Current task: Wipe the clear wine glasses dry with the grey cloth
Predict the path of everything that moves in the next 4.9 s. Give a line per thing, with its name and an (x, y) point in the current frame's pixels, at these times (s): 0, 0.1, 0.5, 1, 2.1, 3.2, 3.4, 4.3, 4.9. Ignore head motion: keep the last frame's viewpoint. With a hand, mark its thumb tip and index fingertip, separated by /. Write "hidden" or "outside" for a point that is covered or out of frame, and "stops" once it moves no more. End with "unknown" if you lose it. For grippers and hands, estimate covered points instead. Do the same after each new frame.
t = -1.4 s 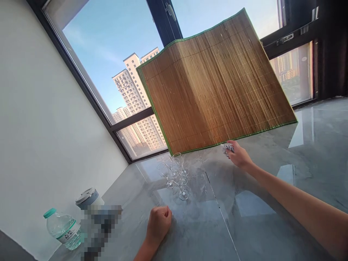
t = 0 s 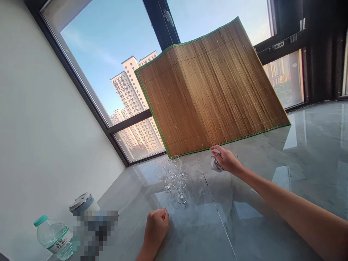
grey cloth: (216, 162) (216, 163) (216, 165) (216, 166) (213, 164) (210, 162) (209, 165) (213, 160) (212, 177)
clear wine glass: (181, 188) (181, 188) (181, 188) (181, 188) (200, 166) (201, 172) (198, 171) (192, 166) (185, 169)
left hand: (166, 210)/(161, 223) (167, 209)/(160, 222) (167, 209)/(161, 221) (168, 209)/(164, 220) (202, 171)/(203, 175) (198, 178)/(199, 172) (194, 178)/(195, 172) (198, 170)/(200, 171) (188, 167)/(193, 170)
right hand: (213, 151)/(211, 150) (212, 153)/(210, 151) (211, 155)/(211, 149) (211, 156)/(210, 151) (211, 156)/(210, 151) (206, 164)/(203, 153) (210, 171)/(204, 151) (211, 163)/(212, 150) (205, 176)/(203, 171)

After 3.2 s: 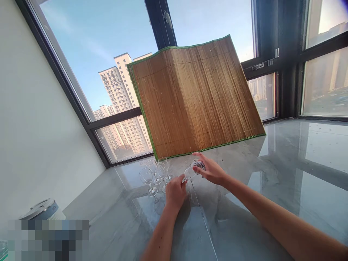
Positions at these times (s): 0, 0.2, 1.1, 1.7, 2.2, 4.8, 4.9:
grey cloth: (198, 166) (197, 169) (201, 164) (199, 181) (194, 173) (223, 143) (209, 151)
clear wine glass: (188, 176) (186, 174) (180, 169) (172, 173) (182, 172) (208, 157) (208, 157)
left hand: (185, 182)/(186, 176) (181, 182)/(182, 175) (186, 174)/(187, 174) (176, 170)/(180, 173) (190, 177)/(186, 170) (172, 177)/(169, 179) (173, 177)/(171, 178)
right hand: (194, 167)/(192, 156) (197, 175)/(192, 154) (199, 167)/(200, 154) (193, 180)/(190, 175) (194, 176)/(192, 164) (219, 147)/(225, 136) (211, 153)/(214, 141)

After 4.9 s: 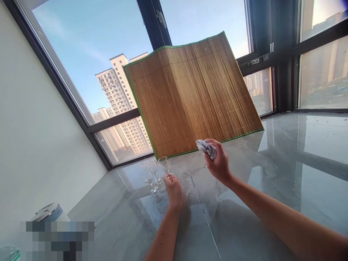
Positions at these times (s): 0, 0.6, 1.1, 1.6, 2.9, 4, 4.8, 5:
grey cloth: (207, 149) (187, 175) (194, 166) (193, 170) (192, 178) (191, 177) (190, 175) (190, 174)
clear wine glass: (168, 175) (178, 175) (183, 173) (178, 172) (183, 176) (181, 174) stops
left hand: (173, 176)/(171, 177) (178, 183)/(179, 177) (177, 183)/(179, 174) (176, 181)/(172, 173) (180, 186)/(182, 174) (186, 177)/(182, 171) (178, 172)/(198, 175) (177, 172)/(195, 171)
right hand: (209, 151)/(212, 139) (193, 178)/(182, 168) (197, 170)/(190, 161) (192, 176)/(190, 159) (193, 177)/(185, 167) (189, 176)/(186, 161) (189, 182)/(185, 167) (189, 181)/(186, 164)

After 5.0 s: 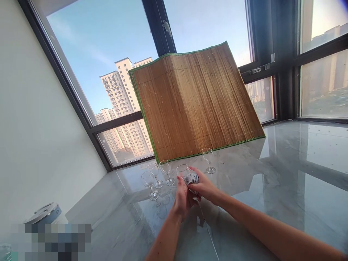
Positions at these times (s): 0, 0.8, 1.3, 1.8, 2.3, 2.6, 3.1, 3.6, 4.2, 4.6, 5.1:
grey cloth: (191, 179) (205, 171) (210, 169) (209, 169) (211, 167) (215, 166) (222, 163) (223, 148) (194, 176) (191, 177) (196, 172)
clear wine glass: (184, 176) (199, 171) (205, 169) (205, 167) (207, 167) (211, 164) stops
clear wine glass: (150, 184) (150, 184) (150, 184) (150, 184) (150, 184) (150, 184) (148, 181) (147, 182) (168, 177) (178, 180) (183, 178)
left hand: (179, 176)/(196, 176) (179, 175)/(182, 174) (181, 176)/(184, 175) (182, 176)/(185, 176) (182, 176)/(186, 176) (179, 178)/(181, 181) (153, 179)/(141, 174) (154, 184)/(141, 182) (170, 185)/(169, 171) (178, 190)/(183, 175) (177, 186)/(180, 175)
right hand: (191, 187)/(188, 168) (201, 176)/(206, 161) (205, 174)/(209, 161) (205, 172)/(206, 160) (207, 171)/(212, 159) (210, 169)/(218, 159) (218, 166)/(227, 158) (218, 152)/(231, 137) (197, 184)/(190, 161) (195, 182)/(188, 164) (197, 177)/(195, 166)

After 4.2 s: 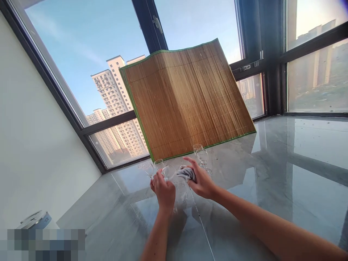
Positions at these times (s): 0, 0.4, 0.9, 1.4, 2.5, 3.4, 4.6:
grey cloth: (187, 174) (185, 175) (190, 170) (188, 175) (183, 179) (192, 175) (191, 186)
clear wine glass: (163, 176) (173, 178) (178, 176) (179, 178) (169, 175) (188, 168) (188, 172)
left hand: (165, 184)/(163, 170) (172, 188)/(177, 173) (172, 184)/(174, 174) (173, 186)/(177, 174) (177, 179)/(172, 173) (178, 184)/(176, 174) (173, 182)/(175, 177)
right hand: (191, 182)/(183, 160) (189, 180)/(181, 162) (191, 174)/(188, 163) (188, 181)/(182, 168) (184, 183)/(182, 166) (193, 176)/(194, 163) (196, 191)/(191, 185)

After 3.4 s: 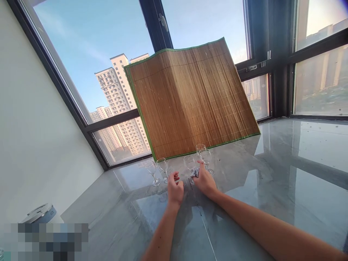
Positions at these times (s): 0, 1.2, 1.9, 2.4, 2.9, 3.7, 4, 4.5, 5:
grey cloth: (195, 175) (193, 186) (194, 179) (186, 182) (188, 202) (190, 172) (192, 171) (192, 171) (188, 175)
clear wine glass: (191, 167) (192, 171) (193, 163) (190, 157) stops
clear wine glass: (163, 169) (163, 169) (164, 170) (166, 171) (168, 172) (177, 174) stops
left hand: (181, 183)/(179, 174) (175, 181)/(178, 177) (169, 179)/(161, 172) (172, 177)/(163, 170) (172, 177)/(168, 172) (176, 179)/(175, 173) (178, 181)/(178, 173) (177, 181)/(177, 172) (176, 182)/(175, 174)
right hand: (195, 176)/(197, 163) (198, 191)/(193, 185) (199, 180)/(192, 173) (191, 187)/(180, 163) (194, 210)/(174, 175) (188, 173)/(188, 158) (192, 171)/(188, 160) (195, 173)/(192, 155) (187, 179)/(184, 163)

